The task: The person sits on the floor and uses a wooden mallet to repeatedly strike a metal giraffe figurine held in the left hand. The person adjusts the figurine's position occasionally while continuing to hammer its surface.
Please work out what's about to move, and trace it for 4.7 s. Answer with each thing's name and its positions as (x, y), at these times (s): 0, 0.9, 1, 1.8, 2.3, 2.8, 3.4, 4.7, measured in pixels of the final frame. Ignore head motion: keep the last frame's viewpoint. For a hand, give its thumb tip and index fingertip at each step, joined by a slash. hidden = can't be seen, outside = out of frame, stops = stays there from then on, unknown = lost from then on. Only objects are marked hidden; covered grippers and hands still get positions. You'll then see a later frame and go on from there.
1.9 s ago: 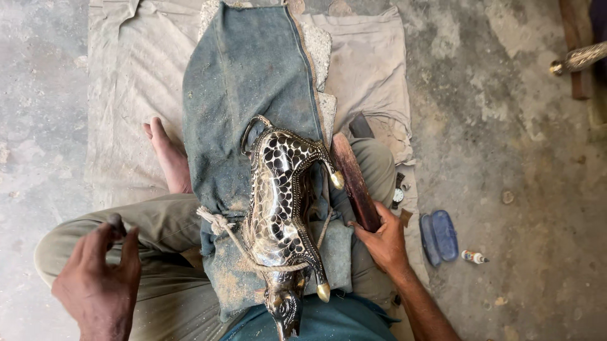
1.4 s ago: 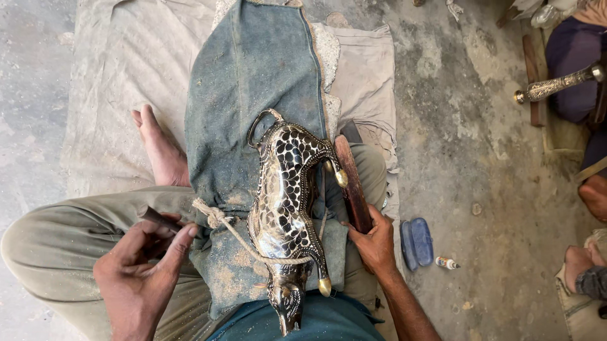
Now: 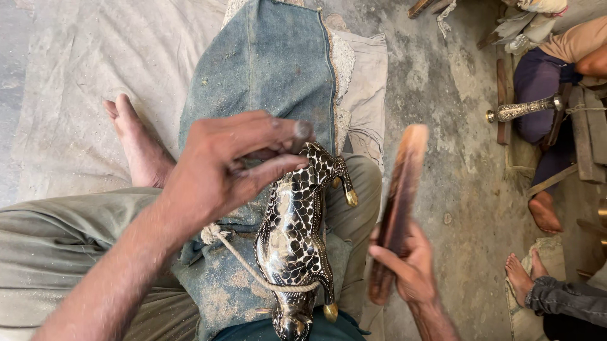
wooden mallet stick: (398, 214) (460, 141) (454, 137) (573, 79) (605, 78) outside (496, 96) outside
small metal chisel: (298, 139) (328, 150) (328, 146) (333, 138) (336, 140) (337, 138) (338, 135) (340, 130)
left hand: (299, 166)/(304, 139) (322, 178)/(334, 130) (322, 174)/(333, 127) (327, 169)/(338, 124) (329, 169)/(342, 123) (327, 167)/(340, 122) (332, 166)/(343, 120) (337, 161)/(349, 115)
right hand: (376, 249)/(387, 220) (512, 189)/(508, 141) (518, 183)/(511, 135) (519, 170)/(523, 147) (569, 124)/(561, 110) (515, 160)/(528, 121) (517, 163)/(527, 123) (534, 149)/(553, 127)

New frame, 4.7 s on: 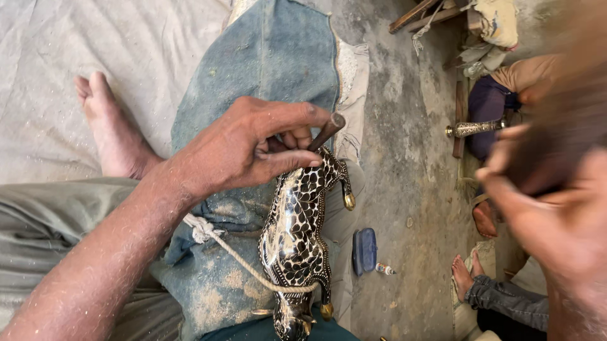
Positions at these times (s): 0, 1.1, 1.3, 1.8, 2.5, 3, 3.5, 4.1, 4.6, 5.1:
wooden mallet stick: (567, 114) (435, 113) (432, 130) (411, 146) (458, 122) (441, 130) (474, 112) (541, 177) (413, 147) (413, 133)
small metal chisel: (325, 134) (324, 136) (327, 142) (320, 142) (312, 121) (323, 139) (316, 129) (304, 144) (288, 141) (254, 138)
left hand: (320, 163)/(335, 119) (317, 164)/(328, 126) (321, 164)/(332, 132) (308, 168)/(326, 133) (311, 156)/(310, 122) (317, 167)/(334, 124) (312, 161)/(326, 117) (309, 170)/(312, 135) (297, 173)/(292, 129) (277, 159)/(257, 126)
right hand: (488, 165)/(504, 147) (482, 174)/(474, 134) (474, 166)/(470, 131) (474, 187)/(460, 136) (463, 183)/(474, 152) (467, 182)/(472, 146) (461, 177)/(474, 145) (476, 166)/(503, 132) (449, 182)/(456, 140) (458, 180)/(463, 136)

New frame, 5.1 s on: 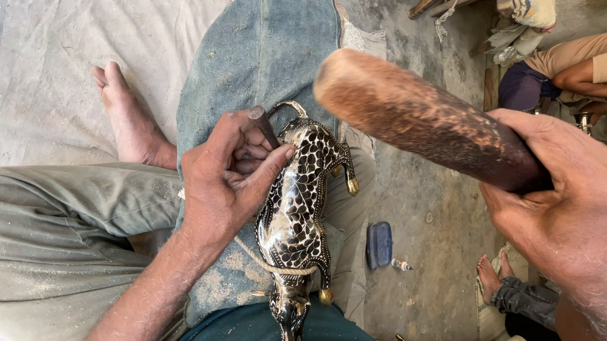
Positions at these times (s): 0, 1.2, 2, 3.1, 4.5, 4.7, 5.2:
wooden mallet stick: (432, 121) (329, 235) (366, 153) (321, 197) (360, 208) (415, 229) (419, 256)
small metal chisel: (267, 129) (215, 148) (270, 144) (161, 252) (295, 201) (303, 213) (312, 230)
left hand: (289, 150)/(269, 117) (234, 175)/(218, 130) (267, 164)/(273, 136) (188, 262)/(161, 239) (285, 229)/(296, 196) (292, 234)/(317, 201) (284, 244)/(325, 225)
right hand: (481, 171)/(487, 124) (312, 265)/(314, 234) (416, 188)/(415, 143) (302, 222)/(308, 199) (335, 242)/(346, 216) (352, 263)/(364, 230) (355, 271)/(370, 255)

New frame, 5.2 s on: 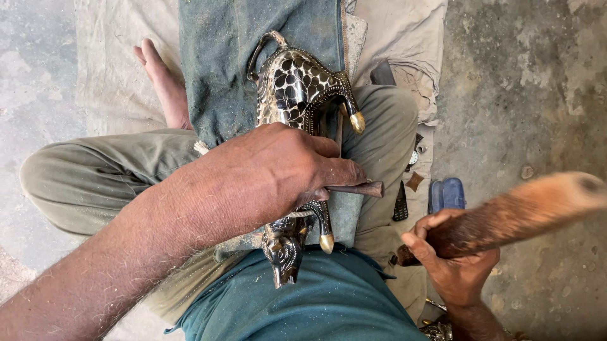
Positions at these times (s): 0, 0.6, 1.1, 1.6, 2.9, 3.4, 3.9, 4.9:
wooden mallet stick: (503, 220) (427, 184) (473, 131) (487, 71) outside outside (547, 167) outside
small metal chisel: (353, 188) (257, 140) (285, 153) (311, 147) (367, 150) (388, 155) (399, 162) (405, 174)
left hand: (324, 202)/(368, 182) (270, 176)/(261, 151) (299, 174)/(281, 138) (319, 171)/(304, 137) (360, 175)/(378, 133) (372, 178)/(402, 139) (379, 183)/(416, 146) (380, 188)/(418, 162)
right hand: (417, 235)/(437, 219) (410, 197)/(413, 180) (512, 172)/(529, 125) (545, 154)/(549, 90) (580, 156)/outside (605, 165)/outside outside/(605, 171) (597, 192)/outside

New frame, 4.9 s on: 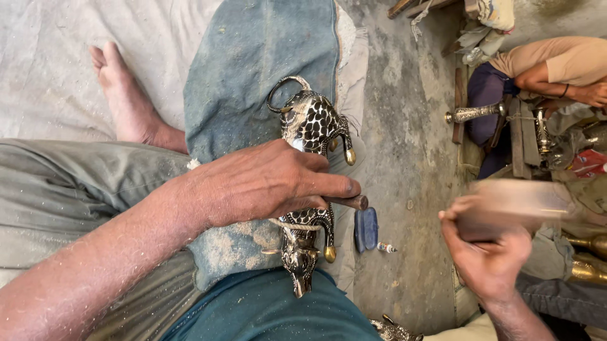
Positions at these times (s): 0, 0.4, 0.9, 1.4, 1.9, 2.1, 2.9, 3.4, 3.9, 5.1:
wooden mallet stick: (507, 210) (440, 208) (451, 278) (429, 163) (332, 154) (332, 152) (319, 154) (359, 123) (397, 131) (339, 110)
small metal chisel: (346, 201) (345, 203) (259, 121) (276, 150) (271, 159) (268, 158) (261, 155) (261, 151) (266, 149) (260, 149)
left hand: (326, 212)/(356, 191) (328, 213)/(360, 194) (271, 161)/(265, 113) (272, 185)/(278, 138) (259, 196)/(277, 150) (256, 194)/(273, 148) (253, 192)/(259, 146) (251, 190)/(260, 145) (256, 185)/(264, 137) (258, 188)/(260, 136)
right hand: (451, 216)/(462, 211) (439, 224)/(459, 206) (367, 247)/(398, 243) (365, 209)/(379, 184) (356, 189)/(355, 169) (356, 192)/(353, 171) (349, 185)/(345, 162) (354, 184)/(347, 158) (363, 165)/(365, 135) (363, 164)/(356, 136)

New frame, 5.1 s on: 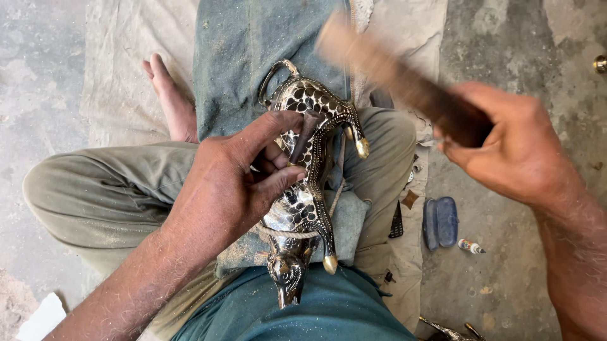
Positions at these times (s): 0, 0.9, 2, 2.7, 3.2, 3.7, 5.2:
wooden mallet stick: (406, 81) (530, 199) (543, 197) (488, 138) (446, 139) (600, 98) (515, 185)
small metal chisel: (303, 137) (328, 144) (331, 134) (326, 107) (337, 123) (345, 118) (380, 142)
left hand: (302, 178)/(301, 125) (316, 183)/(323, 144) (322, 170)/(343, 121) (318, 136)/(328, 92) (323, 147)/(337, 111) (331, 145)/(343, 102) (352, 162)/(388, 132)
right hand: (438, 145)/(429, 111) (462, 220)/(502, 186) (448, 242)/(470, 221) (439, 224)/(454, 189) (467, 205)/(486, 160) (479, 191)/(504, 160) (465, 226)/(487, 211)

